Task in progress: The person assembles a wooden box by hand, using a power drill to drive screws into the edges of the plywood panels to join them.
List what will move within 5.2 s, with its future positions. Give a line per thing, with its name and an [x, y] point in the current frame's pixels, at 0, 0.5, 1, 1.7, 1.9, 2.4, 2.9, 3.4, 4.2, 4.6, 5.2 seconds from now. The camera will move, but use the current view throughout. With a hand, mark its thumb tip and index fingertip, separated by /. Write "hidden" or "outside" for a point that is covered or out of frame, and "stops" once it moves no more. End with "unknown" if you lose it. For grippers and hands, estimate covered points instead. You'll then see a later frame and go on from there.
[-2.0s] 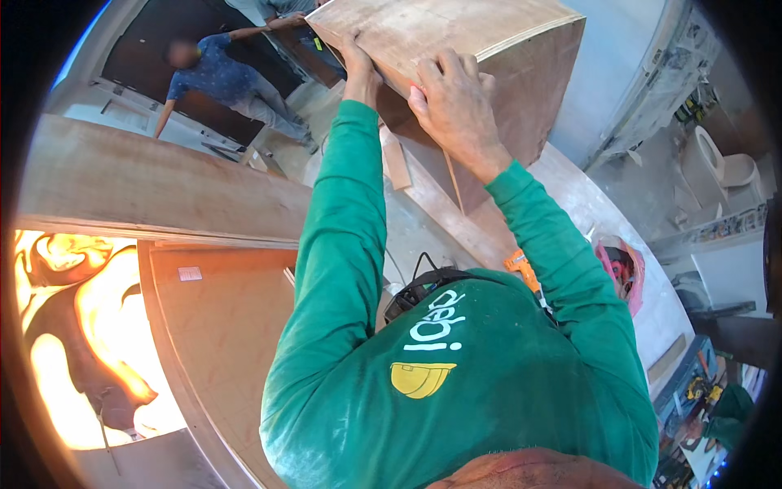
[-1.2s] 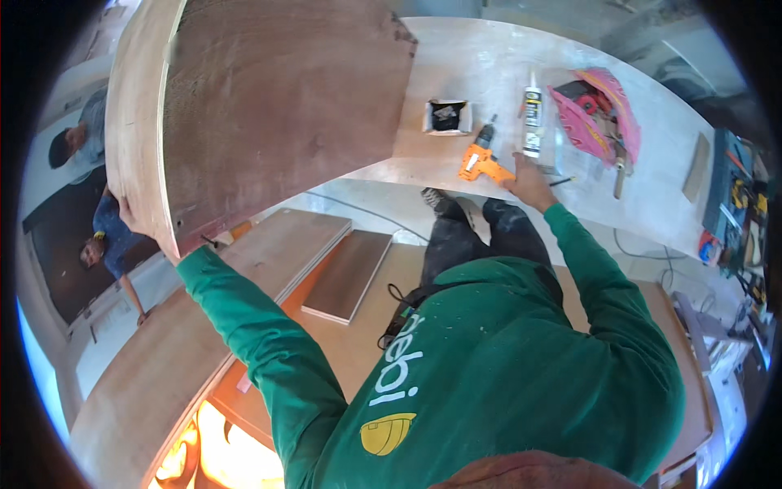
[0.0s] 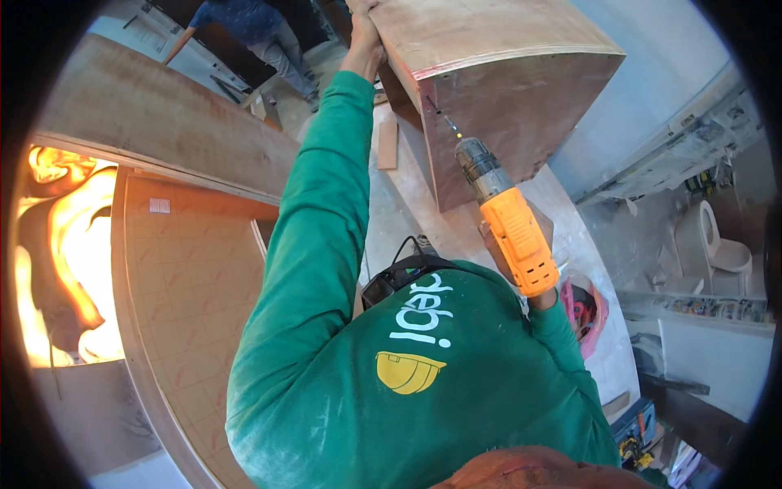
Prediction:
orange cordless drill: [510, 222] [539, 212] [515, 216] [512, 218] [509, 219] [509, 222] [507, 222] [505, 222] [503, 219] stops
right hand: [489, 229]/[492, 210] [507, 219]/[508, 201] [495, 229]/[493, 207] [488, 227]/[490, 204] [484, 228]/[487, 204] [481, 233]/[481, 208] [478, 227]/[480, 204] [471, 221]/[482, 202] [477, 211]/[488, 198] [472, 206]/[486, 189] [486, 200]/[492, 185]

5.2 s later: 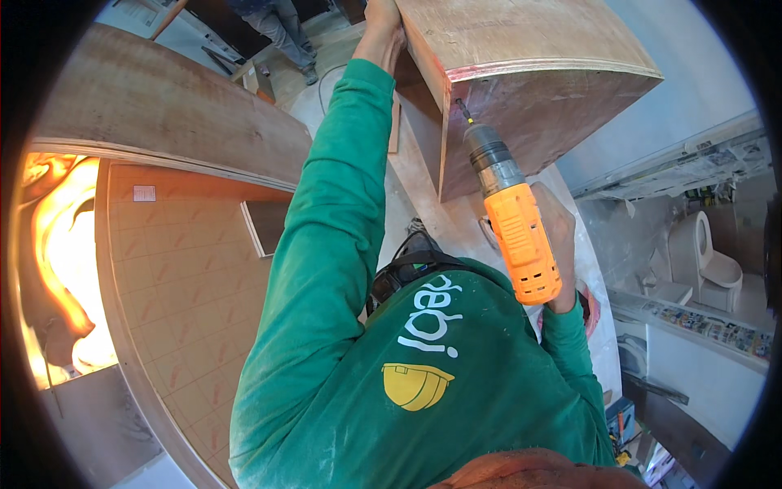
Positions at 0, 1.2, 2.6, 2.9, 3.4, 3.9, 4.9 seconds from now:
orange cordless drill: [514, 221] [544, 286] [464, 393] [474, 398] [445, 293] [318, 151] [345, 54]
left hand: outside outside [503, 233]/[500, 228] [498, 224]/[496, 223] [391, 243]/[392, 239] [323, 153]/[324, 148] [338, 68]/[347, 71]
right hand: [506, 217]/[515, 202] [511, 276]/[522, 259] [441, 389]/[452, 385] [448, 392]/[455, 390] [431, 317]/[446, 300] [333, 188]/[340, 169] [329, 68]/[345, 68]

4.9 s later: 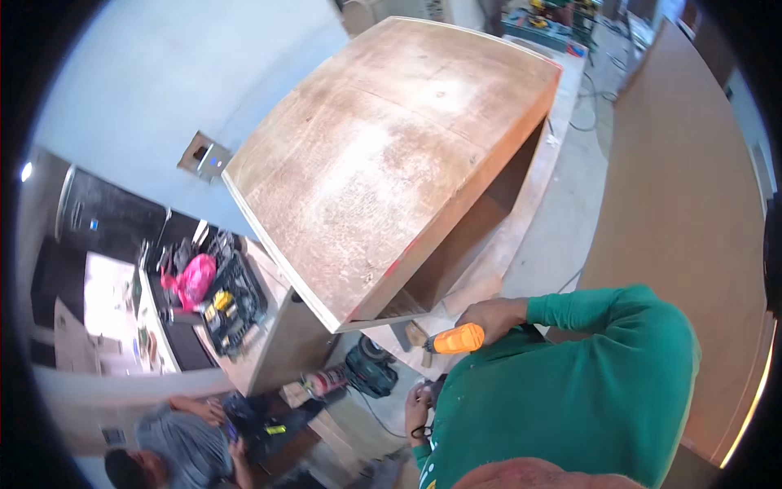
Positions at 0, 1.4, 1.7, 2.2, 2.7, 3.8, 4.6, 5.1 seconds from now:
orange cordless drill: [456, 340] [501, 386] [445, 394] [462, 327] [462, 293] [451, 334] stops
left hand: [427, 389]/[421, 383] [328, 452]/[382, 430] [462, 337]/[482, 299] [370, 309]/[408, 246] [356, 244]/[380, 156] [345, 325]/[306, 280] [363, 307]/[323, 284] [361, 309]/[322, 284]
right hand: [477, 351]/[464, 338] [474, 393]/[483, 377] [414, 398]/[426, 385] [448, 349]/[470, 338] [456, 311]/[473, 303] [417, 280]/[394, 245] [382, 286]/[364, 259] [375, 295]/[350, 264]

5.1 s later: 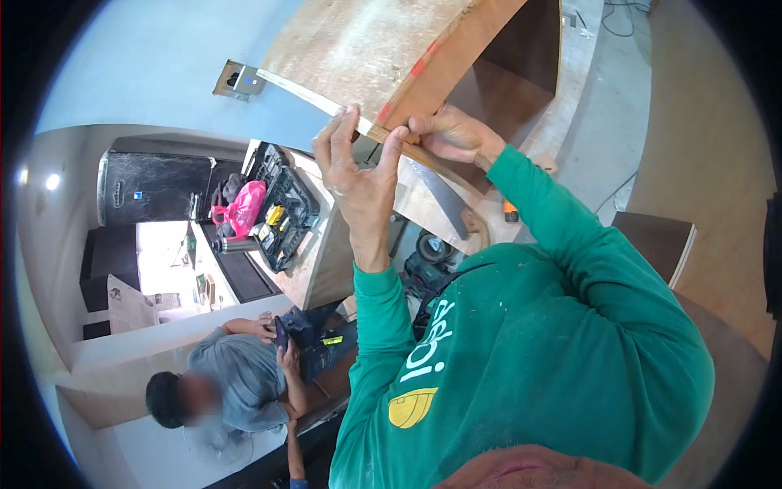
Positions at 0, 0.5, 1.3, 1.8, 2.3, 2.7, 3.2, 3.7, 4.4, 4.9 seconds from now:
orange cordless drill: [510, 209] [510, 209] [510, 209] [503, 183] [501, 200] [433, 258] [355, 264] [326, 267] [318, 245] [318, 237]
left hand: [400, 136]/[357, 109] [396, 148]/[343, 116] [427, 215]/[418, 206] [534, 202]/[501, 189] [520, 232]/[513, 213] [463, 292]/[449, 275] [393, 287]/[373, 268] [377, 276]/[354, 257] [361, 251]/[335, 232] [361, 245]/[336, 225]
right hand: [414, 125]/[388, 107] [409, 132]/[387, 116] [414, 129]/[395, 113] [425, 135]/[402, 105] [426, 130]/[406, 106] [412, 138]/[398, 119] [400, 144]/[393, 123] stops

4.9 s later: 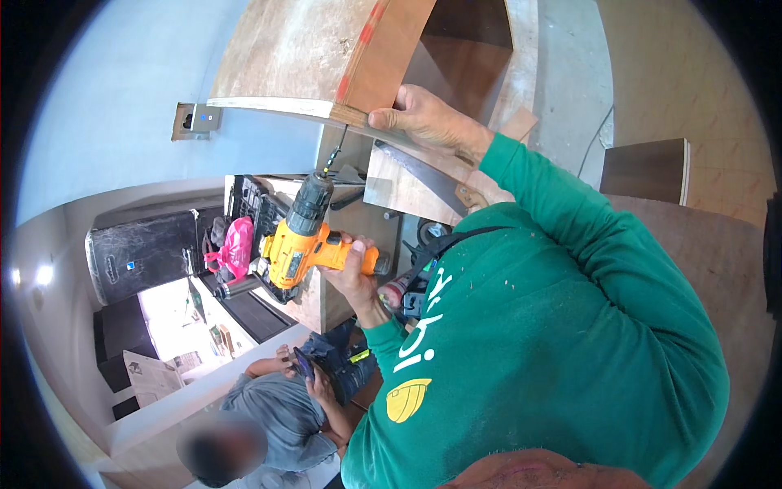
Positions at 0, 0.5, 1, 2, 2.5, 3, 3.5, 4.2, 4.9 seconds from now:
orange cordless drill: [303, 240] [282, 266] [286, 274] [261, 286] [262, 286] [262, 274] [302, 231] [340, 181] [389, 154]
left hand: [359, 243]/[327, 231] [372, 242]/[347, 237] [381, 242]/[357, 240] [363, 253]/[351, 227] [365, 254]/[357, 232] [356, 252]/[352, 231] [347, 253]/[342, 233] [347, 251]/[345, 236] [345, 249]/[330, 223]
right hand: [371, 120]/[355, 106] [376, 114]/[365, 102] [377, 110]/[362, 98] [379, 106]/[364, 94] [377, 108]/[363, 93] [375, 108]/[360, 97] [378, 112]/[363, 101] stops

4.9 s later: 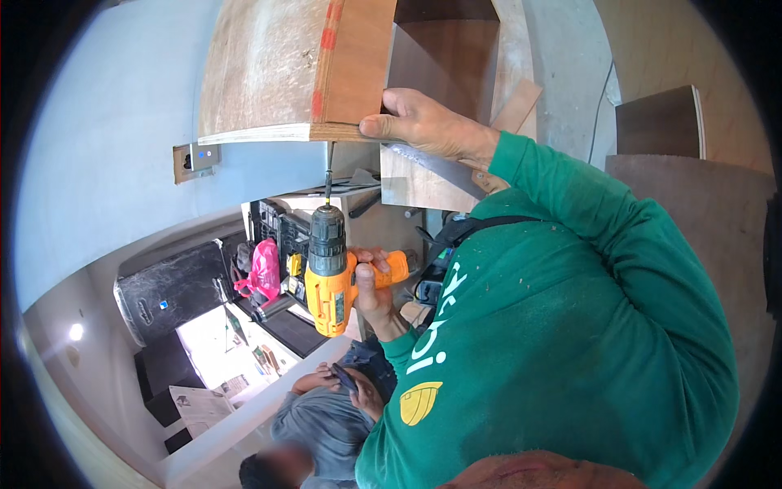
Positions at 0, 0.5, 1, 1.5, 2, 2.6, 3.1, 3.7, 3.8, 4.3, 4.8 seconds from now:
orange cordless drill: [330, 276] [329, 275] [331, 273] [333, 272] [333, 275] [333, 275] [339, 275] [340, 276] [338, 275] [338, 278] [348, 272]
black screw: [331, 156] [331, 155] [338, 156] [344, 155] [342, 158] [342, 155] [348, 152] [347, 150] [349, 148] [346, 150] [361, 141]
left hand: [365, 270]/[346, 244] [364, 266]/[358, 252] [365, 263]/[362, 251] [367, 262]/[361, 251] [368, 266]/[361, 253] [368, 265]/[363, 253] [373, 265]/[362, 249] [376, 261]/[367, 250] [375, 262]/[366, 251] [373, 261]/[363, 254] [382, 257]/[372, 249]
right hand: [361, 128]/[347, 119] [360, 129]/[346, 118] [373, 119]/[350, 116] [363, 70]/[330, 65] [354, 82]/[329, 68] [355, 78]/[330, 64] [357, 73]/[329, 63] [357, 72]/[329, 61] [358, 72]/[330, 61] [356, 73]/[329, 61] [361, 74]/[338, 66]

